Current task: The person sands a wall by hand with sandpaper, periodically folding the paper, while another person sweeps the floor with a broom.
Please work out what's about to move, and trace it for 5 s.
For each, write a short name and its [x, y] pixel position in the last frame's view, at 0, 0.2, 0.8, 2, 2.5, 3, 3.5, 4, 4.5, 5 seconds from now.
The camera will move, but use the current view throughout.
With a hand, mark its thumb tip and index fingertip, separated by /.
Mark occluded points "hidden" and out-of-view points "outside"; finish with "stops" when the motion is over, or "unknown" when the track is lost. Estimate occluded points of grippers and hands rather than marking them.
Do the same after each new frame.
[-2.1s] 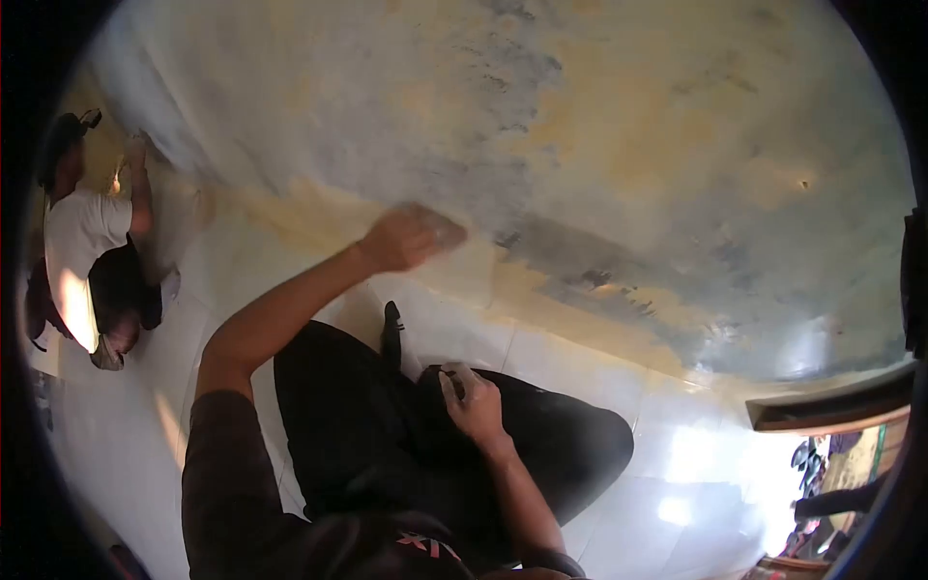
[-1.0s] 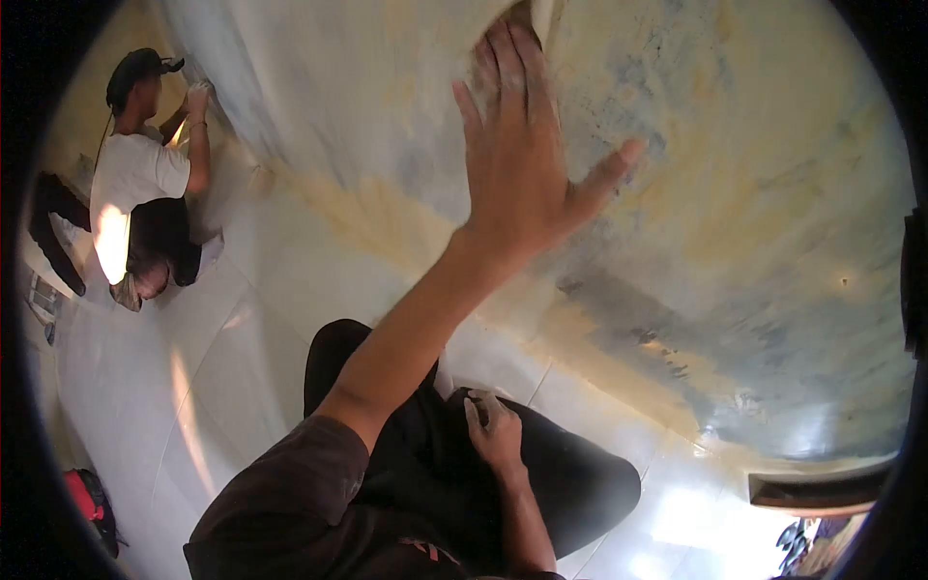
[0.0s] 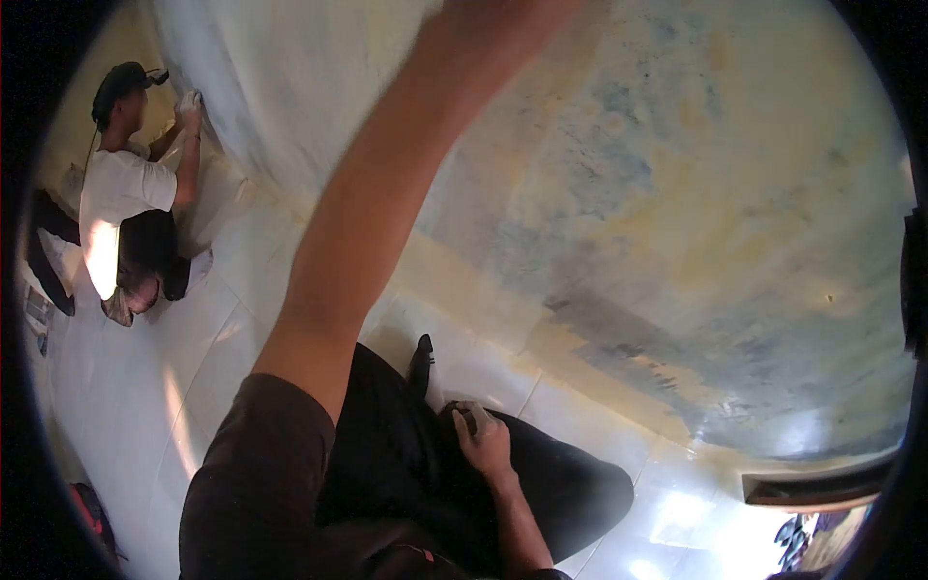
folded beige sandpaper: [449, 176] [443, 191] [507, 308] [490, 351] [546, 87] hidden hidden [520, 408] [522, 450] [560, 457]

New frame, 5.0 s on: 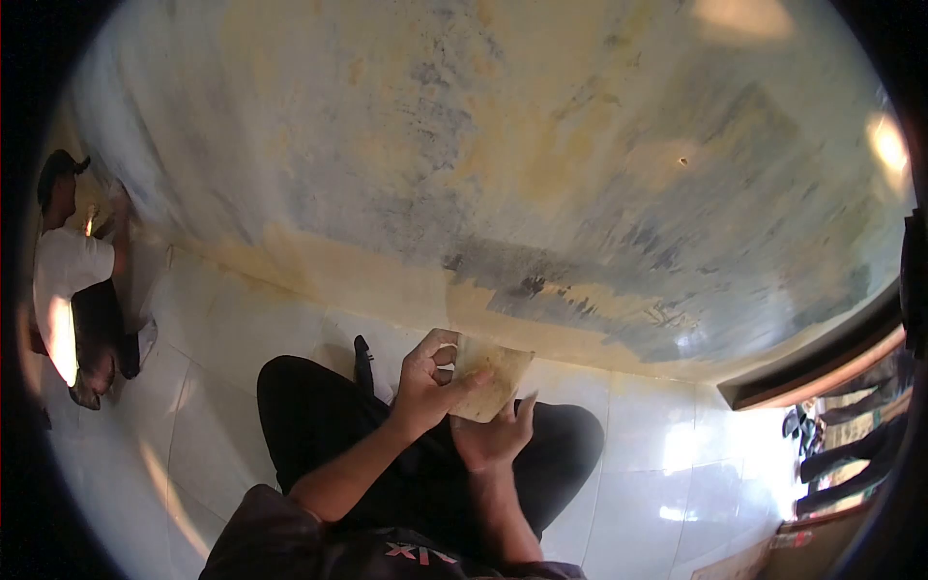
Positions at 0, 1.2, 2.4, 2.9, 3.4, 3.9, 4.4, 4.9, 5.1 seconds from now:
folded beige sandpaper: [489, 380] [634, 142] [575, 114] [506, 261] [541, 175] [661, 24] [572, 85] [546, 36] [493, 257]
left hand: [483, 374]/[469, 342] [414, 308]/[409, 293] [411, 316]/[412, 315] [414, 320]/[416, 319] [413, 315]/[416, 313] [413, 311]/[415, 310] [411, 312]/[413, 309] [414, 309]/[414, 307] [401, 318]/[401, 314]
right hand: [541, 396]/[503, 356] [591, 158]/[619, 136] [535, 140]/[549, 102] [489, 265]/[492, 242] [507, 192]/[518, 163] [607, 36]/[626, 2] [543, 111]/[548, 79] [535, 71]/[528, 35] [491, 261]/[481, 232]

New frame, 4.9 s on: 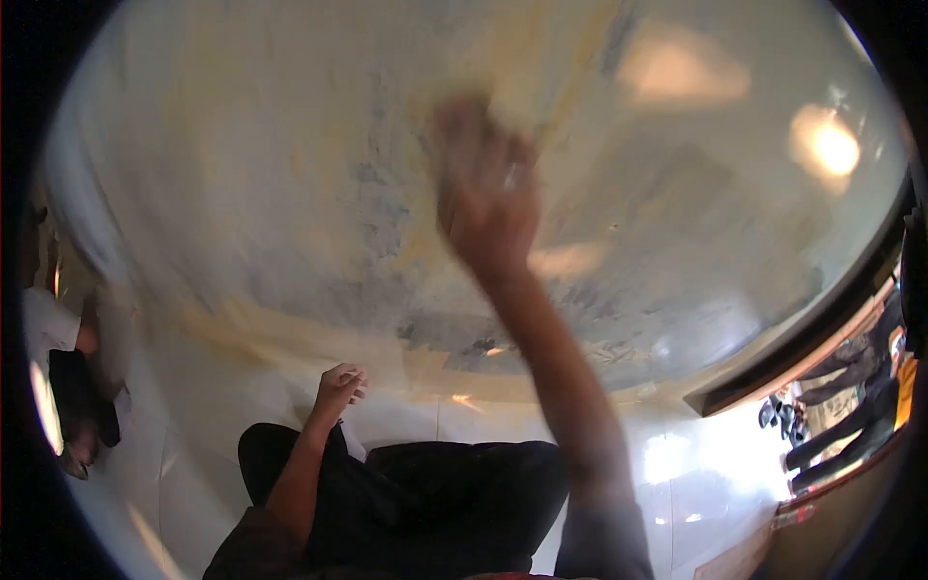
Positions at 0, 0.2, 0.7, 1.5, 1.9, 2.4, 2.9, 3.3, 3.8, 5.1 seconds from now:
folded beige sandpaper: [464, 123] [427, 335] hidden hidden hidden [755, 103] [768, 128] [636, 32] [807, 142] [852, 160]
left hand: [359, 376]/[360, 372] [349, 386]/[348, 381] [358, 384]/[356, 379] [360, 388]/[357, 384] [365, 394]/[362, 388] [364, 400]/[360, 395] [356, 398]/[351, 394] [371, 404]/[365, 398] [371, 403]/[366, 396] [385, 408]/[382, 398]
right hand: [453, 165]/[445, 125] [426, 337]/[413, 313] unknown

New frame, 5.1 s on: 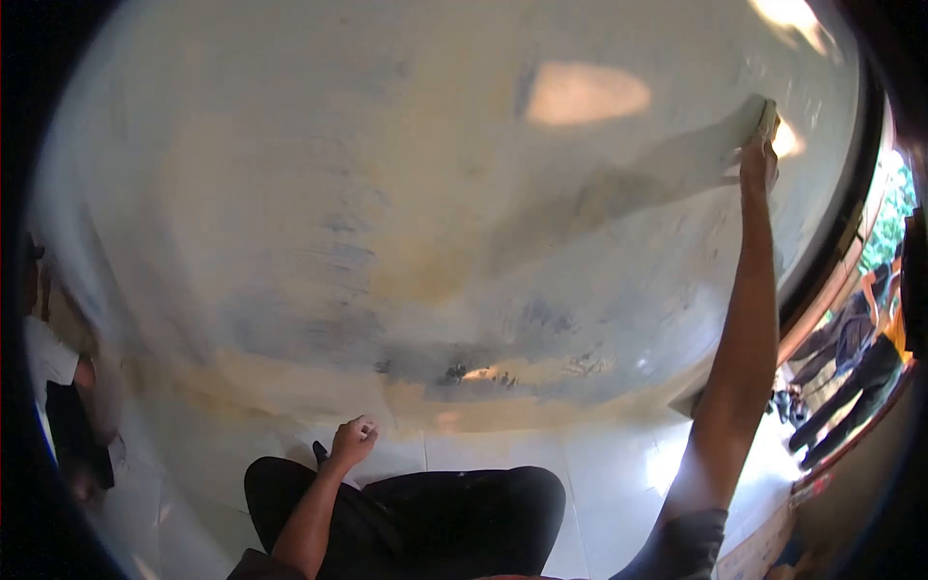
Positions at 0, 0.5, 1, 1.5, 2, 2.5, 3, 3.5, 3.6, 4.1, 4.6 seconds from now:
folded beige sandpaper: [767, 122] outside outside [781, 60] outside outside hidden hidden hidden outside outside
left hand: [376, 432]/[373, 424] [364, 433]/[359, 429] [375, 434]/[371, 427] [373, 427]/[369, 420] [365, 434]/[360, 429] [374, 437]/[368, 433] [381, 436]/[376, 430] [382, 433]/[375, 430] [382, 432]/[374, 429] [229, 458]/[223, 449] unknown
right hand: [745, 124]/[749, 122] [534, 27]/outside [622, 6]/[628, 10] [744, 19]/[748, 24] outside outside outside unknown

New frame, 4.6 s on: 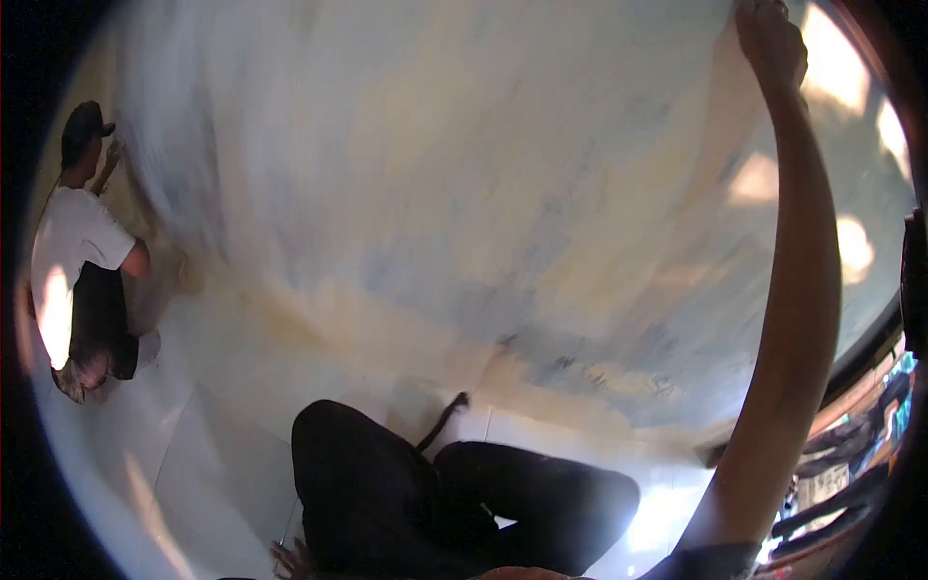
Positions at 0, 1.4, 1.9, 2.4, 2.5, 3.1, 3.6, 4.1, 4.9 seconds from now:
folded beige sandpaper: [763, 9] [764, 102] [810, 26] [789, 11] hidden hidden hidden hidden hidden
right hand: outside [764, 123]/[766, 101] unknown

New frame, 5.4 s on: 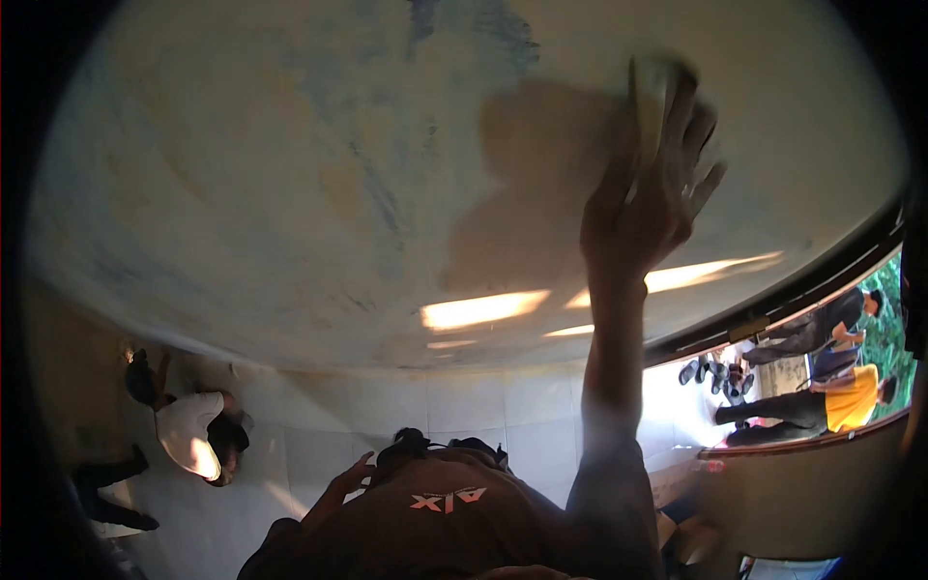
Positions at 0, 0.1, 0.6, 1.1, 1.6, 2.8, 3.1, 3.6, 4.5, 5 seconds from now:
folded beige sandpaper: [661, 101] [602, 200] [646, 111] [635, 167] [730, 137] [698, 202] [760, 126] [680, 174] [725, 126] [717, 140]
left hand: [381, 471]/[383, 462] [381, 471]/[385, 462] [350, 469]/[357, 461] [355, 441]/[356, 440] [349, 459]/[350, 461] [394, 469]/[395, 469] [388, 460]/[385, 459] [383, 450]/[381, 451] [390, 447]/[388, 448] [386, 469]/[384, 471]
right hand: [621, 135]/[640, 89] [571, 221]/[590, 181] [621, 147]/[637, 99] [586, 195]/[608, 149] [706, 154]/[730, 112] [680, 215]/[695, 182] [741, 158]/[761, 115] [656, 199]/[665, 162] [695, 175]/[700, 139] [700, 167]/[713, 129]

